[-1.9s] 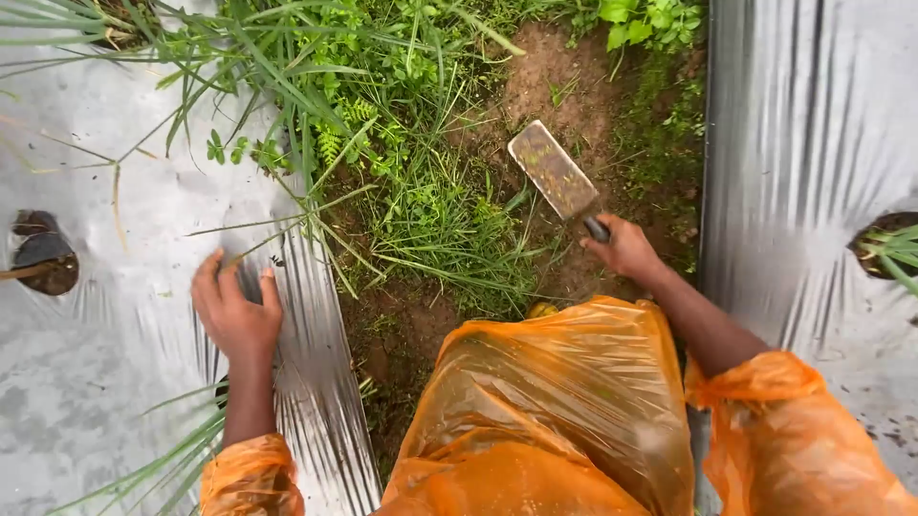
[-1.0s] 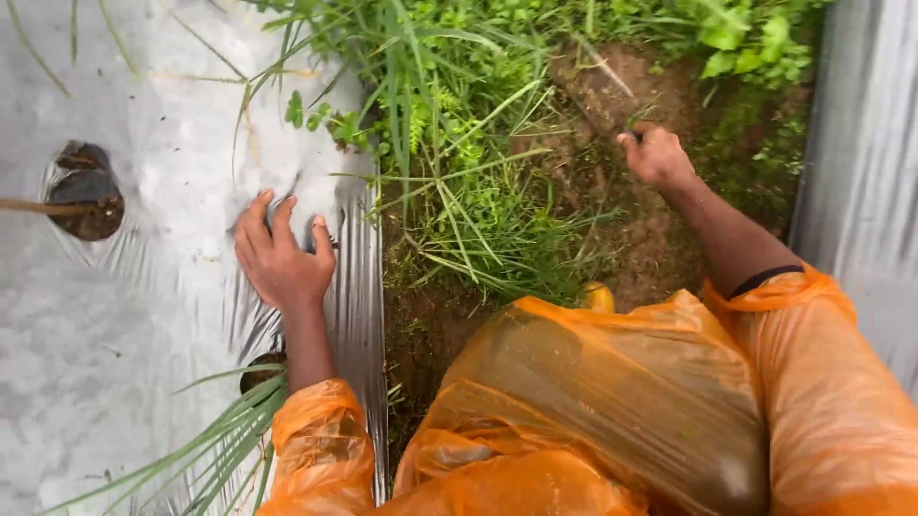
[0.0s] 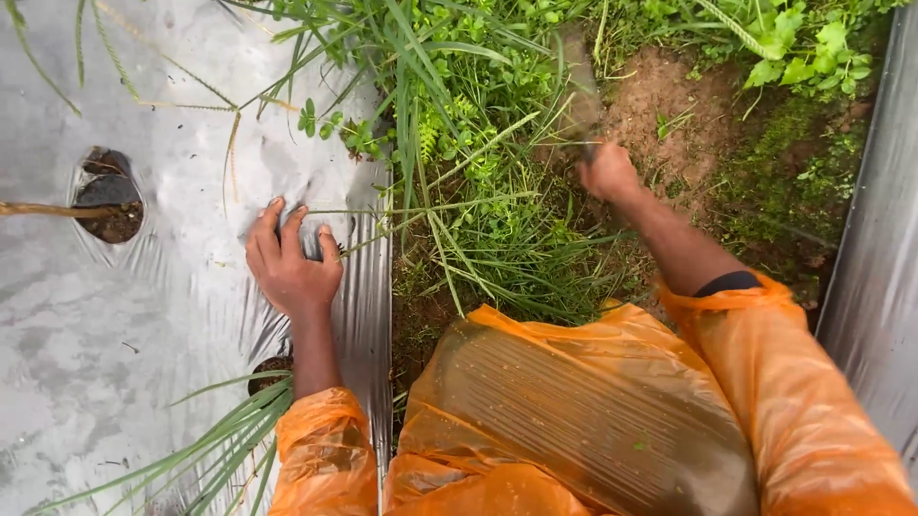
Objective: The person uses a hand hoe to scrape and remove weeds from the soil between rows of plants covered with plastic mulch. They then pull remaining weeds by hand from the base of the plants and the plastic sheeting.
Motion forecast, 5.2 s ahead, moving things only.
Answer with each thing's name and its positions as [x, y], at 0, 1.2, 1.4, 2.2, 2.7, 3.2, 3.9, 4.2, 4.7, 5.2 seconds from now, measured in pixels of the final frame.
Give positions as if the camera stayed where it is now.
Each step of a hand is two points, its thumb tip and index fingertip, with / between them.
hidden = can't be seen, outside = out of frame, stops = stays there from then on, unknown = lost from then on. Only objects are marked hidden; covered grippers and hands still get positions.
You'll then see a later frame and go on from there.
cleaver-like hand hoe with dark handle: [579, 103] [589, 76] [533, 129] [523, 219] [610, 114] [578, 126] [557, 176] [555, 168] [560, 117] [515, 188]
right hand: [572, 172]/[586, 162] [596, 162]/[606, 152] [578, 182]/[571, 157] [592, 238]/[589, 236] [635, 194]/[644, 188] [593, 211]/[595, 201] [605, 228]/[601, 219] [605, 218]/[602, 207] [570, 199]/[572, 190] [554, 204]/[565, 197]

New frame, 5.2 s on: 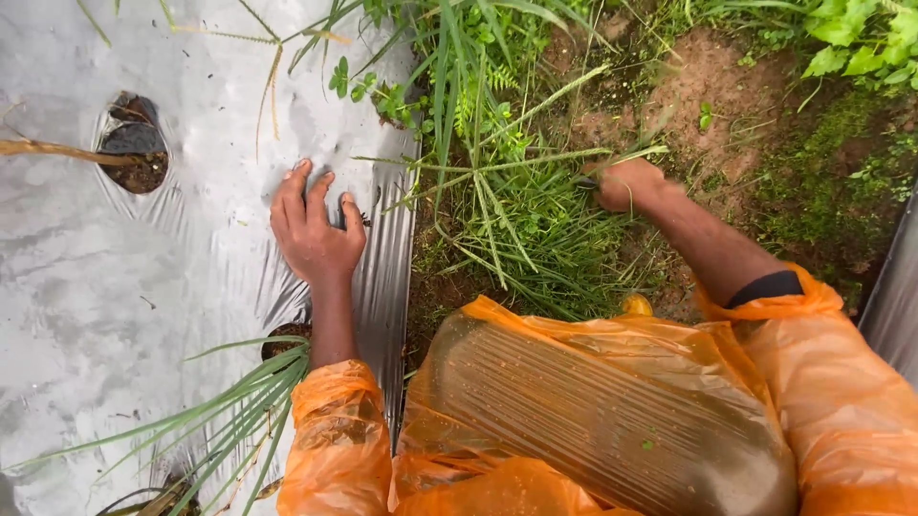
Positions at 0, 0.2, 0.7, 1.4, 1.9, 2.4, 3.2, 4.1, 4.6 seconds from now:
cleaver-like hand hoe with dark handle: [545, 169] [556, 138] [595, 257] [568, 155] [565, 177] [575, 113] [559, 186] [544, 230] [551, 294]
right hand: [585, 188]/[596, 182] [586, 211]/[594, 202] [645, 295]/[640, 265] [601, 214]/[616, 209] [611, 224]/[623, 219] [594, 204]/[605, 193] [607, 217]/[616, 218] [588, 246]/[584, 240] [610, 298]/[618, 300]

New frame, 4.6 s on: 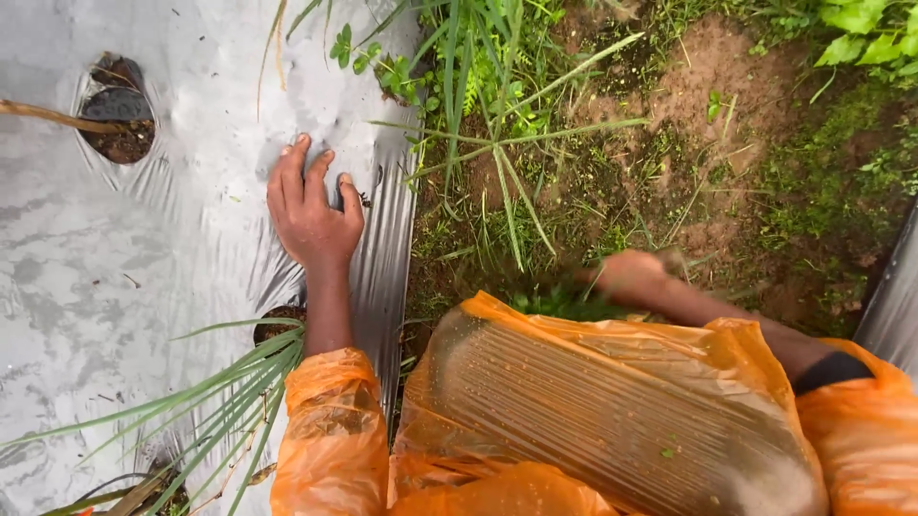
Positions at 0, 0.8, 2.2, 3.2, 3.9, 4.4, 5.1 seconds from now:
cleaver-like hand hoe with dark handle: [552, 284] [542, 208] [550, 158] [615, 84] [559, 125] [568, 130] [558, 139]
right hand: [612, 289]/[620, 291] [590, 232]/[606, 235] [579, 200]/[589, 213] [595, 148]/[595, 163] [568, 188]/[579, 194] [573, 190]/[586, 196] [579, 208]/[594, 214]

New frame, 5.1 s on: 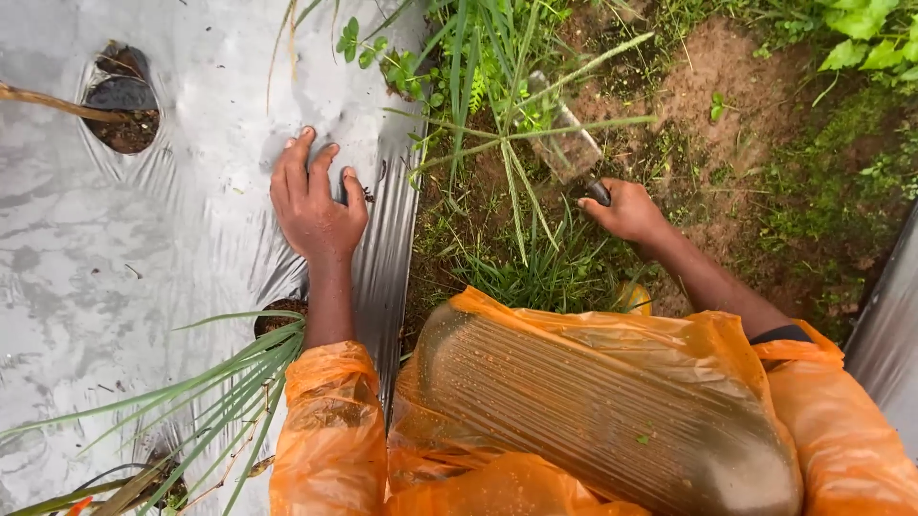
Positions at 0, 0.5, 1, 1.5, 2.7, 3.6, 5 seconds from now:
cleaver-like hand hoe with dark handle: [562, 138] [476, 179] [483, 153] [477, 141] [485, 119] [502, 44] [494, 71]
right hand: [582, 207]/[597, 213] [537, 201]/[546, 209] [540, 181]/[542, 195] [527, 182]/[535, 205] [505, 158]/[510, 188] [512, 69]/[521, 105] [497, 108]/[490, 136]

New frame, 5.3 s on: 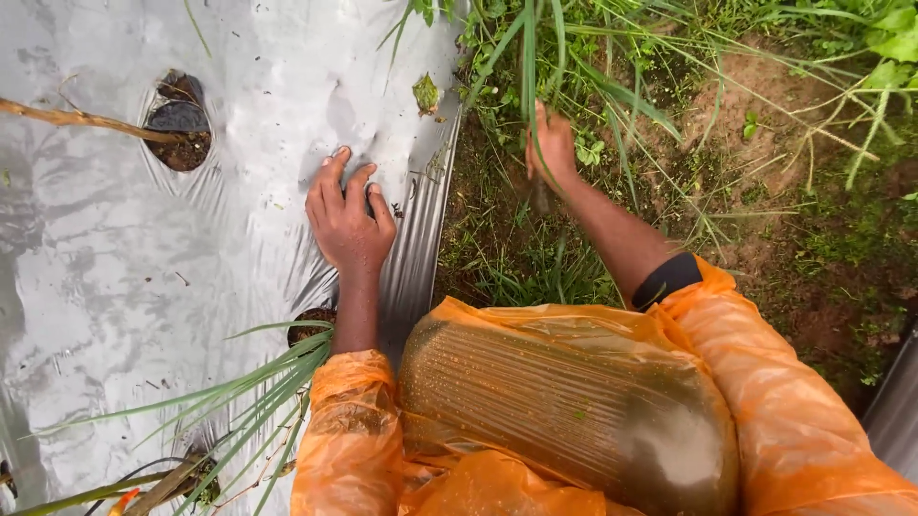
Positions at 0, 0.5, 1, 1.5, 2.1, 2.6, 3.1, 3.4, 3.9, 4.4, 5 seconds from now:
cleaver-like hand hoe with dark handle: [538, 75] [543, 70] [554, 112] [501, 78] [509, 95] [539, 132] [679, 170] [698, 179] [695, 179] [722, 189] [665, 224]
left hand: [369, 181]/[371, 170] [367, 180]/[373, 171] [368, 181]/[372, 171] [368, 180]/[372, 171] [368, 182]/[372, 172] [369, 183]/[374, 172] [381, 174]/[372, 164] [469, 88]/[464, 63] [463, 84]/[464, 72] [515, 163]/[506, 166] [449, 194]/[499, 142]
right hand: [543, 104]/[525, 137] [552, 103]/[538, 138] [566, 152]/[545, 178] [523, 121]/[509, 141] [518, 128]/[510, 155] [550, 166]/[534, 197] [694, 237]/[711, 237] [704, 253]/[715, 248] [697, 253]/[713, 247] [719, 266]/[729, 259] [710, 282]/[704, 299]

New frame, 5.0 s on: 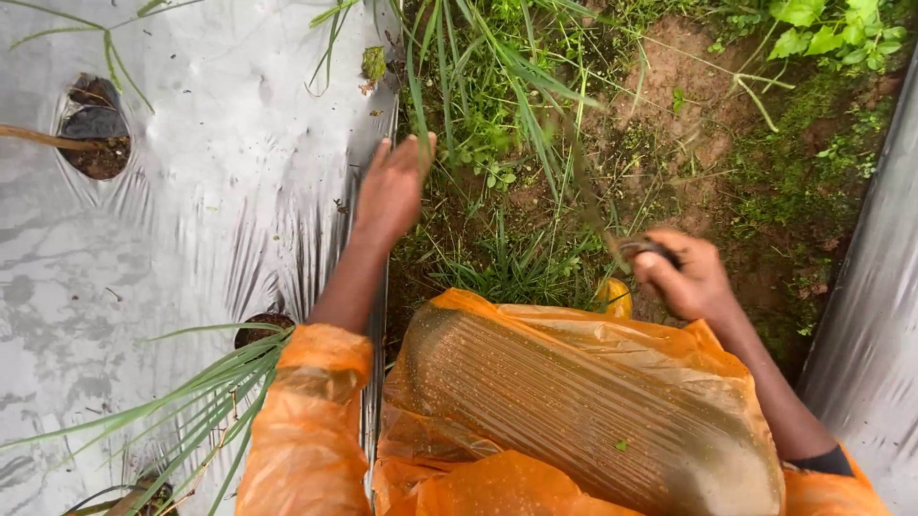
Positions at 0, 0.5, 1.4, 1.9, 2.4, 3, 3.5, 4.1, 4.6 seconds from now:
cleaver-like hand hoe with dark handle: [595, 201] [460, 177] [445, 141] [463, 111] [489, 113] [472, 86] [489, 83] [503, 87] [490, 81]
left hand: [389, 189]/[432, 134] [296, 123]/[276, 88] [296, 125]/[276, 88] [294, 125]/[274, 89] stops
right hand: [640, 251]/[638, 269] [492, 224]/[488, 246] [461, 190]/[455, 213] [472, 156]/[462, 160] [500, 155]/[496, 183] [487, 126]/[495, 113] [502, 119]/[502, 146] [521, 131]/[520, 146] [513, 129]/[520, 142]

